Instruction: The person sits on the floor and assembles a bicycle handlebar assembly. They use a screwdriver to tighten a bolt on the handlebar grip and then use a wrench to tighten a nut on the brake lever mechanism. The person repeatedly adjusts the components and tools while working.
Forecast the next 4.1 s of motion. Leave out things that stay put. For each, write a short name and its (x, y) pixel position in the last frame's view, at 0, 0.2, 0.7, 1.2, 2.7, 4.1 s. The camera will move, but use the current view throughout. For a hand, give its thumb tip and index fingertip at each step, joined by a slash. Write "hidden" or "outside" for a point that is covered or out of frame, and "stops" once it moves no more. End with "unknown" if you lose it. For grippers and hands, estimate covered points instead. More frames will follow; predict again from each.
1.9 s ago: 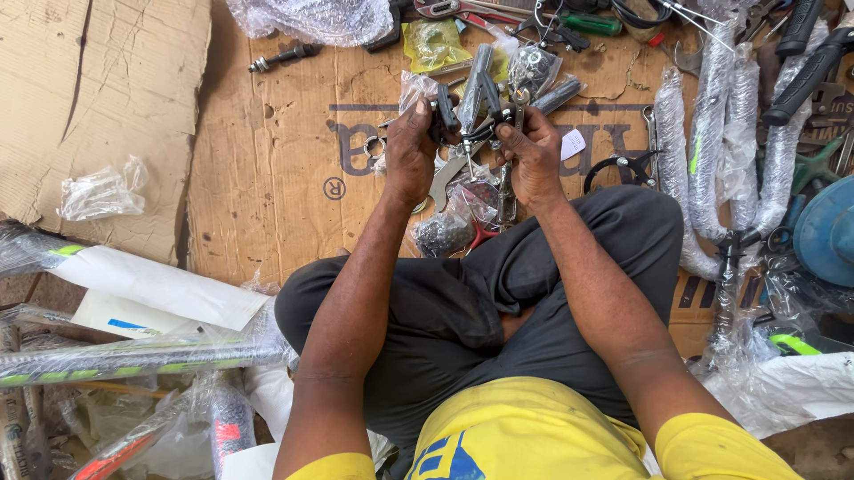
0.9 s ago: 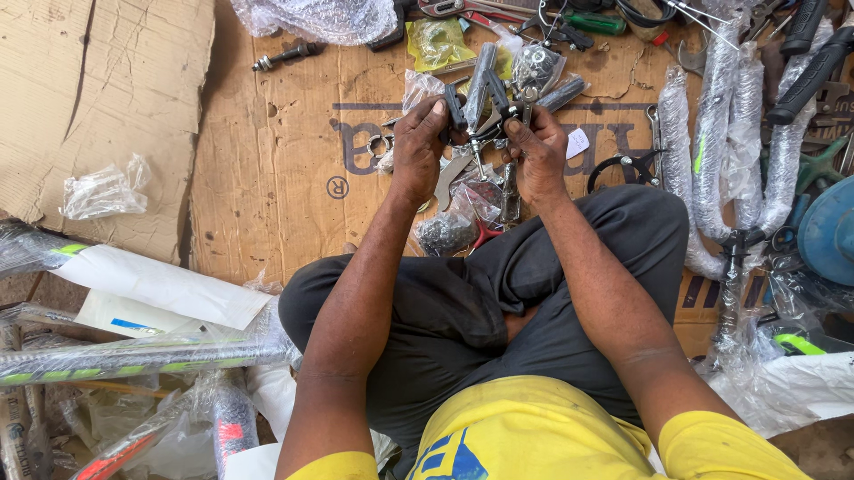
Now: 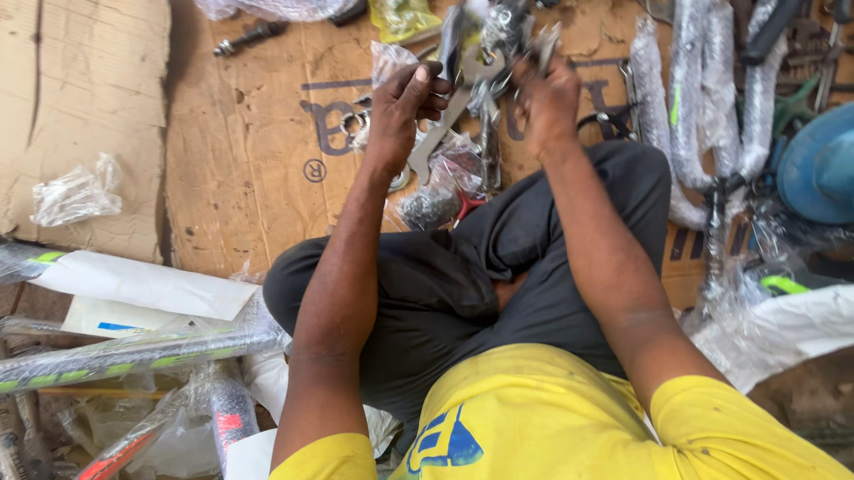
small silver wrench: (546, 53) (592, 41) (588, 31) (582, 18) (456, 106) (458, 94)
black bicycle brake caliper: (491, 73) (539, 40) (594, 75) (560, 83) stops
black bicycle brake caliper: (607, 121) (607, 121) (538, 97) (477, 75) (407, 92) (395, 103)
left hand: (422, 72)/(437, 69) (431, 82)/(440, 79) (435, 84)/(438, 85) (418, 77)/(434, 86) (448, 131)/(435, 83) (417, 96)/(422, 87)
right hand: (519, 62)/(522, 58) (575, 52)/(576, 53) (574, 133)/(573, 120) (538, 40)/(547, 36) (447, 114)/(454, 128) (444, 98)/(444, 104)

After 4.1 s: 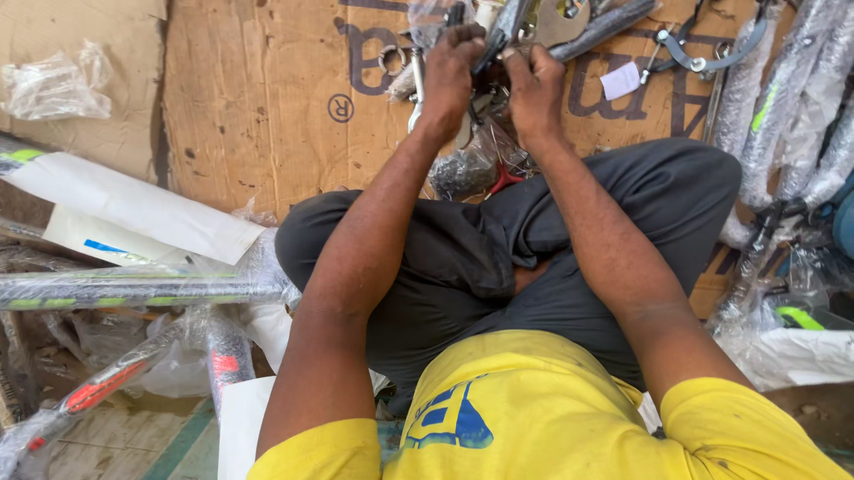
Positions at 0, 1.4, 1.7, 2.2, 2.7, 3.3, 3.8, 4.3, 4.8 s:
small silver wrench: (526, 53) (542, 36) (522, 53) (504, 61) (512, 62) (506, 62) (501, 63) (481, 89) (497, 62)
black bicycle brake caliper: (488, 56) (496, 40) (489, 43) (484, 45) (483, 55) stops
left hand: (478, 44)/(484, 34) (483, 39)/(488, 49) (467, 22)/(482, 38) (471, 24)/(482, 43) (466, 21)/(477, 40) (459, 19)/(470, 43) (456, 22)/(475, 36) (448, 22)/(473, 48) (452, 18)/(479, 55)
right hand: (509, 54)/(506, 61) (517, 46)/(523, 48) (504, 53)/(509, 53) (498, 62)/(513, 56) (504, 69)/(516, 69) (506, 64)/(501, 48) (496, 68)/(505, 70) (484, 105)/(475, 100) (510, 52)/(510, 45)

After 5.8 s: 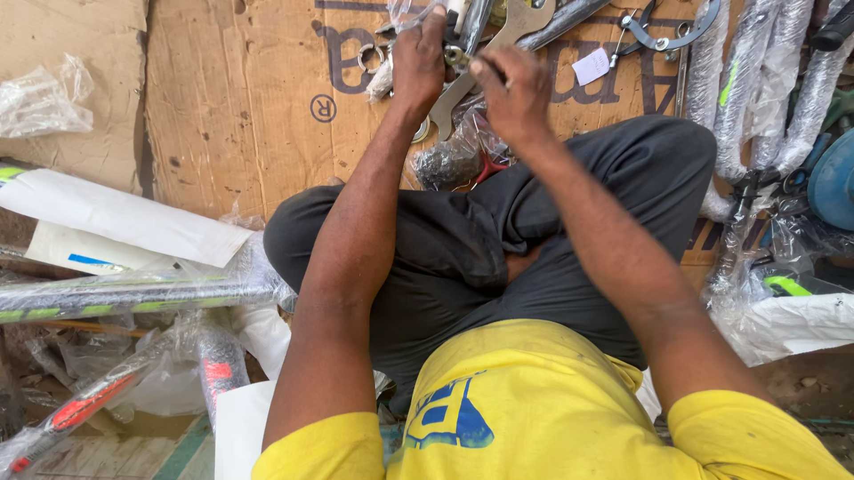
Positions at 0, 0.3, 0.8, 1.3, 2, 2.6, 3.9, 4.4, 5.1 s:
small silver wrench: (475, 65) (469, 51) (470, 45) (466, 44) (515, 47) (509, 61) (516, 54) (504, 52) (512, 45)
black bicycle brake caliper: (451, 47) (451, 47) (455, 47) (445, 37) (453, 84) (466, 42) (476, 64) stops
left hand: (435, 14)/(451, 52) (442, 14)/(449, 59) (442, 12)/(444, 54) (429, 6)/(443, 52) outside/(414, 19) (485, 59)/(468, 51) (480, 88)/(475, 49) (479, 91)/(474, 45) (473, 61)/(463, 64)
right hand: (472, 61)/(476, 60) (473, 50)/(484, 41) (477, 48)/(495, 41) (461, 55)/(473, 55) (504, 45)/(486, 57) (506, 51)/(503, 39) (498, 57)/(501, 69) (487, 63)/(491, 80) (493, 59)/(496, 58)

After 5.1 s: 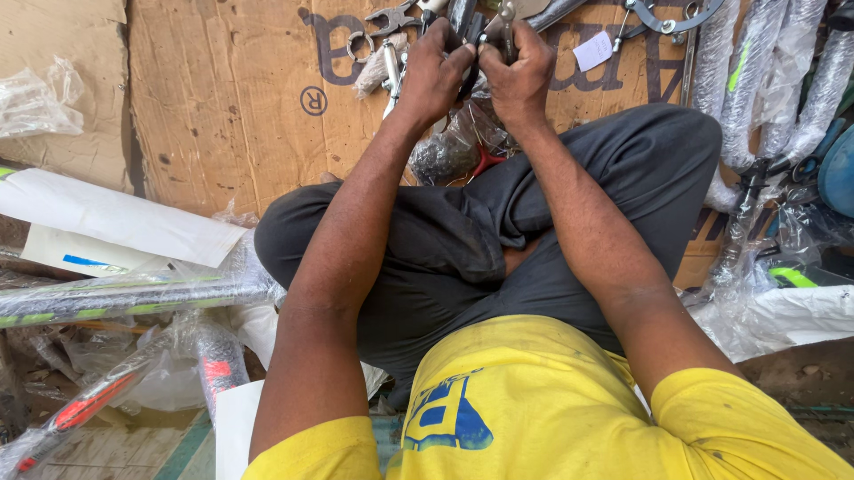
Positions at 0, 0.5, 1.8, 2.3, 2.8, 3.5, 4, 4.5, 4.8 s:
small silver wrench: (508, 31) (502, 32) (488, 55) (481, 52) (463, 69) (492, 47) (483, 70) (484, 49) (485, 37)
black bicycle brake caliper: (468, 53) (468, 67) (450, 69) (458, 65) (447, 51) (479, 40) (467, 37) (481, 42) (475, 41)
left hand: (468, 48)/(457, 52) (471, 65)/(467, 60) (440, 13)/(456, 64) (445, 19)/(461, 67) (435, 18)/(451, 61) (470, 45)/(466, 18) (443, 16)/(455, 20) (477, 18)/(467, 47) (464, 19)/(468, 35)
right hand: (488, 46)/(491, 44) (483, 41)/(492, 38) (493, 54)/(487, 45) (492, 45)/(488, 37) (466, 72)/(471, 72) (510, 52)/(518, 41) (481, 74)/(487, 74) (522, 45)/(529, 34) (509, 49)/(534, 31)

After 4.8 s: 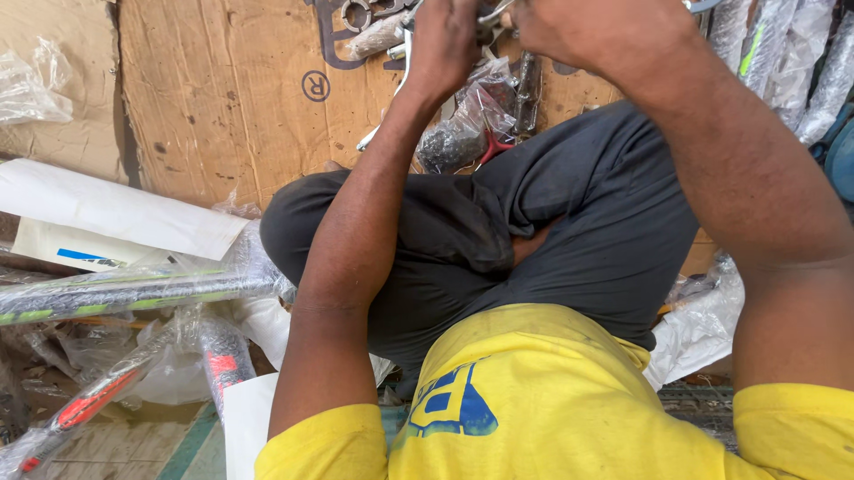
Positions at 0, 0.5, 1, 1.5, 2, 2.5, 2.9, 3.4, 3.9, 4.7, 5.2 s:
small silver wrench: (496, 15) (505, 13) (508, 25) (476, 16) outside outside outside outside outside outside (539, 44)
black bicycle brake caliper: (483, 21) (487, 17) (482, 24) outside outside stops
black bicycle brake caliper: hidden hidden hidden hidden outside outside outside (506, 18) (503, 22) outside (480, 54)
left hand: outside/(478, 14) outside/(477, 0) outside/(476, 38) outside/(433, 10) outside outside outside (518, 41)/outside (499, 39)/(487, 16) (476, 10)/outside (471, 73)/(468, 57)
right hand: (522, 28)/(548, 8) (530, 8)/outside (501, 23)/(525, 13) (490, 23)/(491, 18) (484, 43)/(481, 35) (488, 22)/(487, 17) outside outside outside (493, 5)/(491, 9) (548, 54)/(547, 47)

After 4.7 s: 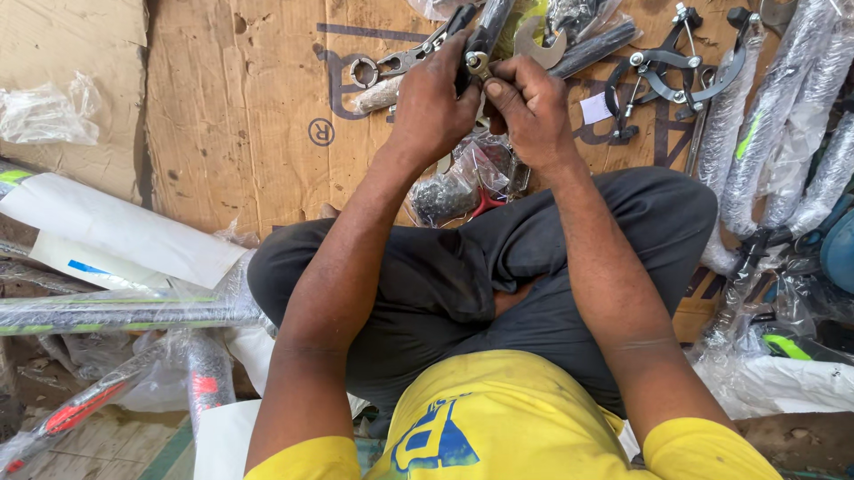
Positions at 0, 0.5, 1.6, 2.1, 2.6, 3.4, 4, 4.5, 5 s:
small silver wrench: (491, 75) (536, 112) hidden hidden hidden (447, 130) (517, 83) (483, 85) (472, 85)
black bicycle brake caliper: (467, 60) (480, 117) (486, 105) (482, 102) (489, 109) (432, 110) (460, 88) (458, 92) (453, 87)
left hand: (475, 82)/(466, 26) (471, 132)/(469, 117) (505, 121)/(495, 96) (504, 124)/(490, 88) (484, 108)/(487, 98) (404, 87)/(432, 108) (432, 63)/(464, 85) (429, 61)/(470, 93) (426, 59)/(460, 84)
right hand: (489, 81)/(489, 83) (544, 122)/(543, 116) unknown

